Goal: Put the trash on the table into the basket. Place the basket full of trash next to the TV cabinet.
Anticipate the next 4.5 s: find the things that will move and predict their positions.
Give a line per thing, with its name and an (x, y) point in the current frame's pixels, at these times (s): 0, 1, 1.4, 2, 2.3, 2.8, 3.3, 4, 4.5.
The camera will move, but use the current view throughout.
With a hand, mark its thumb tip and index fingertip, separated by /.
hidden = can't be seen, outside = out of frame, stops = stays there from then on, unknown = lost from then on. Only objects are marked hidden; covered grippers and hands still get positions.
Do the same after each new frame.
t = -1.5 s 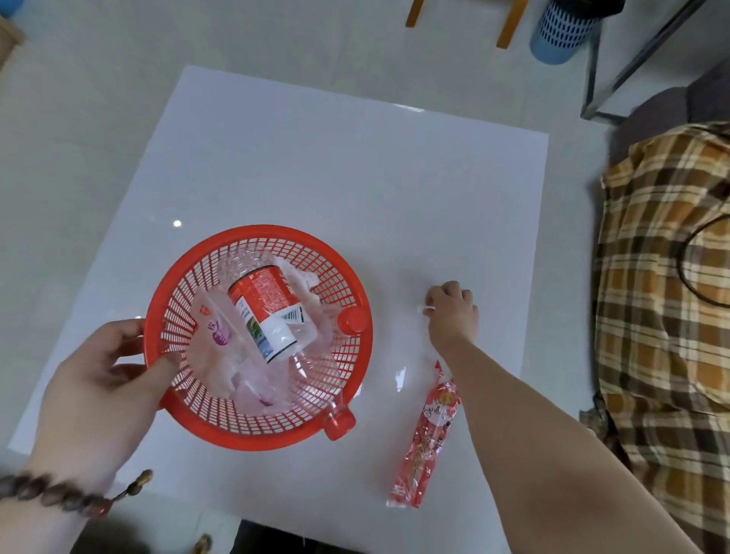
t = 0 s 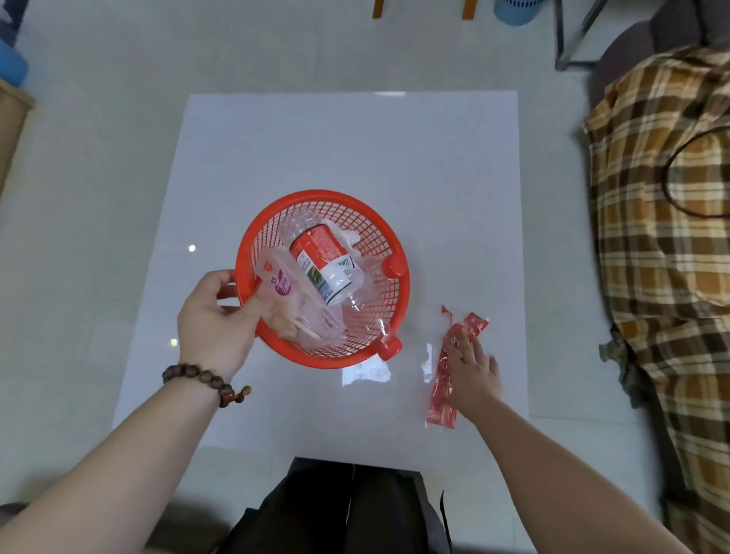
red plastic basket: (323, 279) (332, 314) (338, 317) (299, 328) (223, 375) outside outside outside outside
long red snack wrapper: (449, 370) (345, 294) (291, 337) (148, 321) stops
left hand: (268, 288)/(253, 279) (263, 318)/(253, 299) (268, 317)/(256, 304) (215, 346)/(205, 335) (135, 430)/(127, 421) outside outside outside outside
right hand: (451, 391)/(452, 332) (358, 301)/(351, 279) (308, 366)/(291, 313) (401, 325)/(418, 277) (312, 345)/(306, 309) (87, 473)/(66, 454) outside outside outside

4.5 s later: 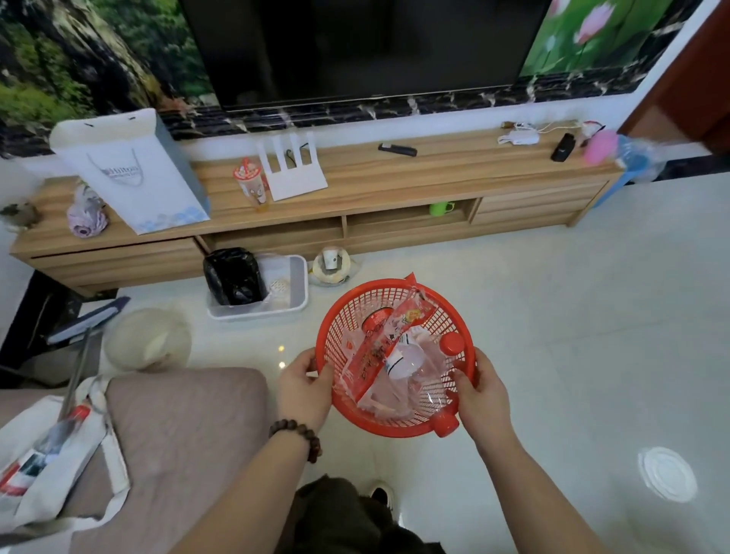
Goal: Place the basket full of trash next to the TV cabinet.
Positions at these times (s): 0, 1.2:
red plastic basket: (395, 358) (411, 231)
left hand: (330, 355)/(332, 351) (383, 234)/(381, 236)
right hand: (458, 367)/(455, 346) (432, 225)/(433, 224)

